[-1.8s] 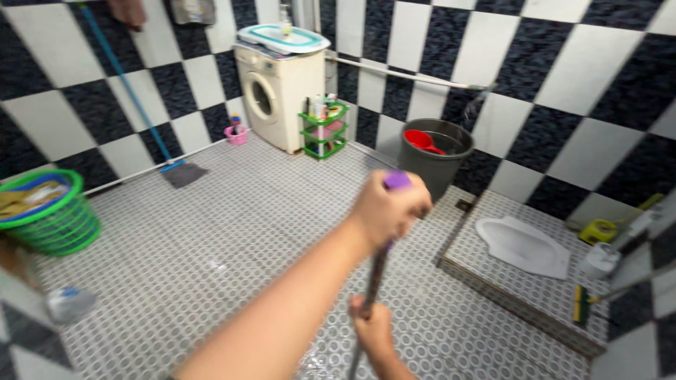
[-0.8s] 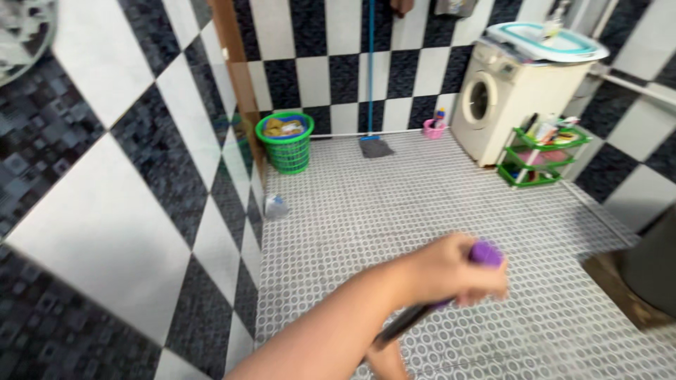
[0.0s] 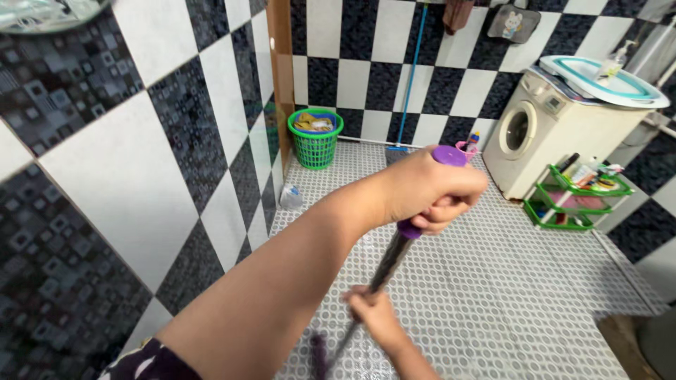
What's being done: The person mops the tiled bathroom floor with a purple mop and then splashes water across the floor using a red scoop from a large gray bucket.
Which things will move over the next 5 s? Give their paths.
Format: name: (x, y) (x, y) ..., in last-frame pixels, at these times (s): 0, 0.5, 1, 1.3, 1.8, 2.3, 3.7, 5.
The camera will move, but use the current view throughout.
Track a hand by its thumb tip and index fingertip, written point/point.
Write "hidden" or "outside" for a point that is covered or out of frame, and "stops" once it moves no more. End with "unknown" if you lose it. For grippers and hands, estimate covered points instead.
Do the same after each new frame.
purple mop with metal handle: (384, 272) (404, 300) (327, 260) (383, 229) (365, 216) (333, 221) (432, 227) (311, 136)
left hand: (478, 197)/(450, 211) (438, 244)/(414, 254) (381, 191)/(360, 196) (437, 151)/(423, 161) (367, 142)/(351, 147) (380, 155)/(365, 162) (438, 152)/(430, 159) (307, 55)/(299, 62)
right hand: (353, 298)/(348, 302) (388, 315)/(391, 320) (307, 291)/(306, 289) (357, 274)/(358, 273) (365, 257)/(370, 259) (308, 251)/(306, 253) (427, 258)/(432, 263) (315, 180)/(322, 187)

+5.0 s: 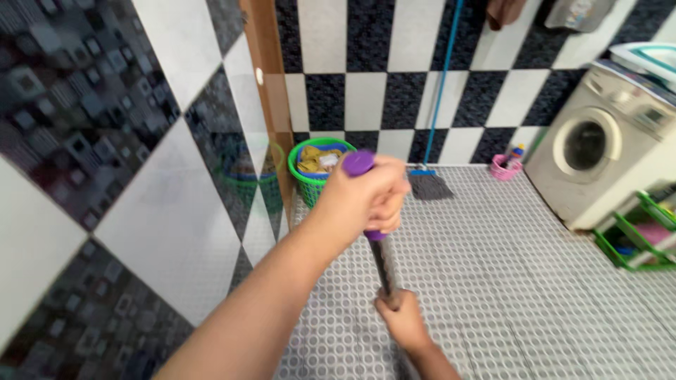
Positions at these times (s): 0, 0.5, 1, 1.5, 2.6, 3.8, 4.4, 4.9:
purple mop with metal handle: (384, 272) (430, 253) (426, 239) (384, 227) (409, 144) (450, 137) (460, 129) (466, 92)
left hand: (407, 182)/(391, 198) (519, 179)/(508, 188) (435, 152)/(417, 160) (461, 164)/(453, 170) (455, 75)/(450, 80) (504, 70)/(498, 78) (471, 54)/(462, 61) (508, 33)/(502, 39)
right hand: (376, 302)/(386, 312) (389, 276)/(391, 265) (420, 281)/(427, 286) (342, 251)/(345, 259) (386, 180)/(385, 184) (421, 173)/(420, 178) (451, 174)/(455, 180) (448, 124)/(448, 126)

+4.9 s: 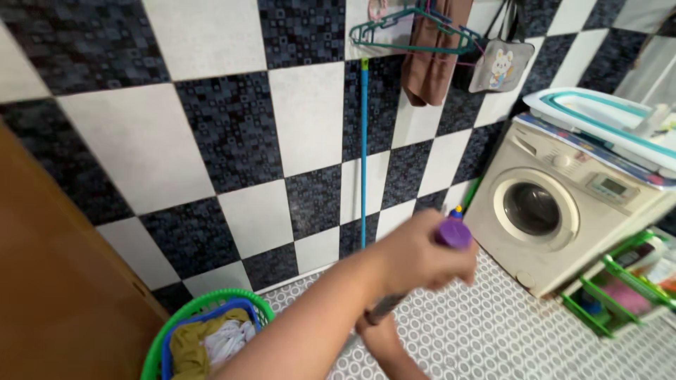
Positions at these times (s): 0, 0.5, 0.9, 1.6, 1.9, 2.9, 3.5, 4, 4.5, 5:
purple mop with metal handle: (384, 306) (406, 278) (412, 212) (398, 244) (453, 293) (537, 281) (519, 221) (508, 231) (540, 205) (599, 227)
left hand: (474, 266)/(462, 278) (421, 207)/(407, 215) (421, 204)/(410, 212) (445, 188)/(429, 194) (485, 221)/(471, 227) (602, 213)/(585, 221) (566, 146)/(546, 154) (559, 174)/(544, 179) (583, 140)/(569, 143) outside
right hand: (355, 309)/(355, 313) (402, 315)/(407, 322) (352, 240)/(359, 229) (369, 271)/(378, 284) (430, 330)/(440, 345) (494, 317)/(502, 331) (492, 262)/(501, 273) (479, 269)/(486, 277) (513, 249)/(519, 257) (539, 249)/(537, 249)

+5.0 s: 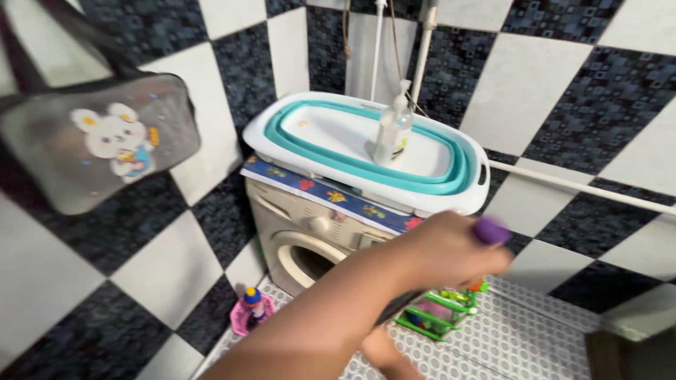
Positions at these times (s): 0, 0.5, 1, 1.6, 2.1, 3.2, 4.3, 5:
purple mop with metal handle: (397, 307) (456, 301) (387, 294) (492, 347) (549, 340) (486, 273) outside outside
left hand: (502, 266)/(481, 278) (509, 234)/(498, 242) (505, 257)/(478, 268) (556, 274)/(534, 294) outside outside outside unknown
right hand: (345, 319)/(343, 313) (430, 335)/(440, 345) (329, 305)/(334, 290) (465, 364)/(476, 370) (487, 335)/(488, 335) (492, 314)/(504, 315) outside outside

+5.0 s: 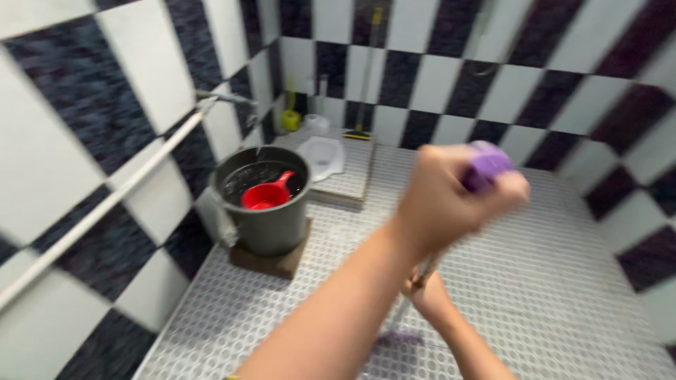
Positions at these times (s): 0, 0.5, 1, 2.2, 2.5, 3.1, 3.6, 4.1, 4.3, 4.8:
purple mop with metal handle: (423, 274) (491, 319) (563, 239) (607, 202) (564, 194) (632, 164) (587, 131) (531, 150) (573, 110) (466, 96)
left hand: (519, 186)/(501, 201) (601, 259)/(566, 271) outside outside (617, 113)/(595, 121) (675, 134)/(650, 140) (664, 43)/(651, 55) (633, 74)/(615, 83) (609, 79)/(592, 88) (492, 22)/(489, 31)
right hand: (390, 269)/(405, 279) (443, 335)/(451, 345) (471, 253)/(483, 264) (534, 223)/(538, 231) (531, 236)/(540, 244) (493, 188)/(501, 196) (539, 179)/(551, 184) (490, 167)/(493, 169) (469, 151)/(473, 154) (447, 139)/(454, 141)

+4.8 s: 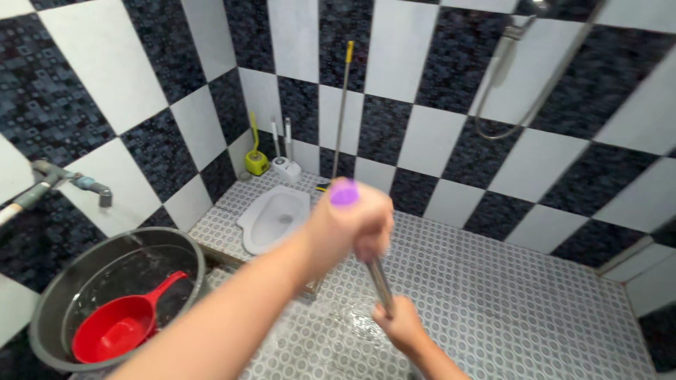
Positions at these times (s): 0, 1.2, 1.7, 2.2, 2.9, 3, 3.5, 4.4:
purple mop with metal handle: (380, 287) (349, 210) (268, 232) (319, 218) (319, 202) (314, 206) (267, 201) (265, 209)
left hand: (392, 207)/(381, 231) (378, 123)/(367, 138) (402, 141)/(392, 150) (342, 115)/(340, 135) (342, 106)/(338, 121) (339, 114)/(336, 131) (273, 105)/(260, 122) (271, 105)/(262, 121)
right hand: (376, 311)/(387, 319) (336, 258)/(340, 262) (290, 231)/(294, 234) (295, 247)/(292, 236) (300, 246)/(307, 252) (297, 244)/(301, 250) (262, 249)/(266, 254) (259, 261)/(265, 267)

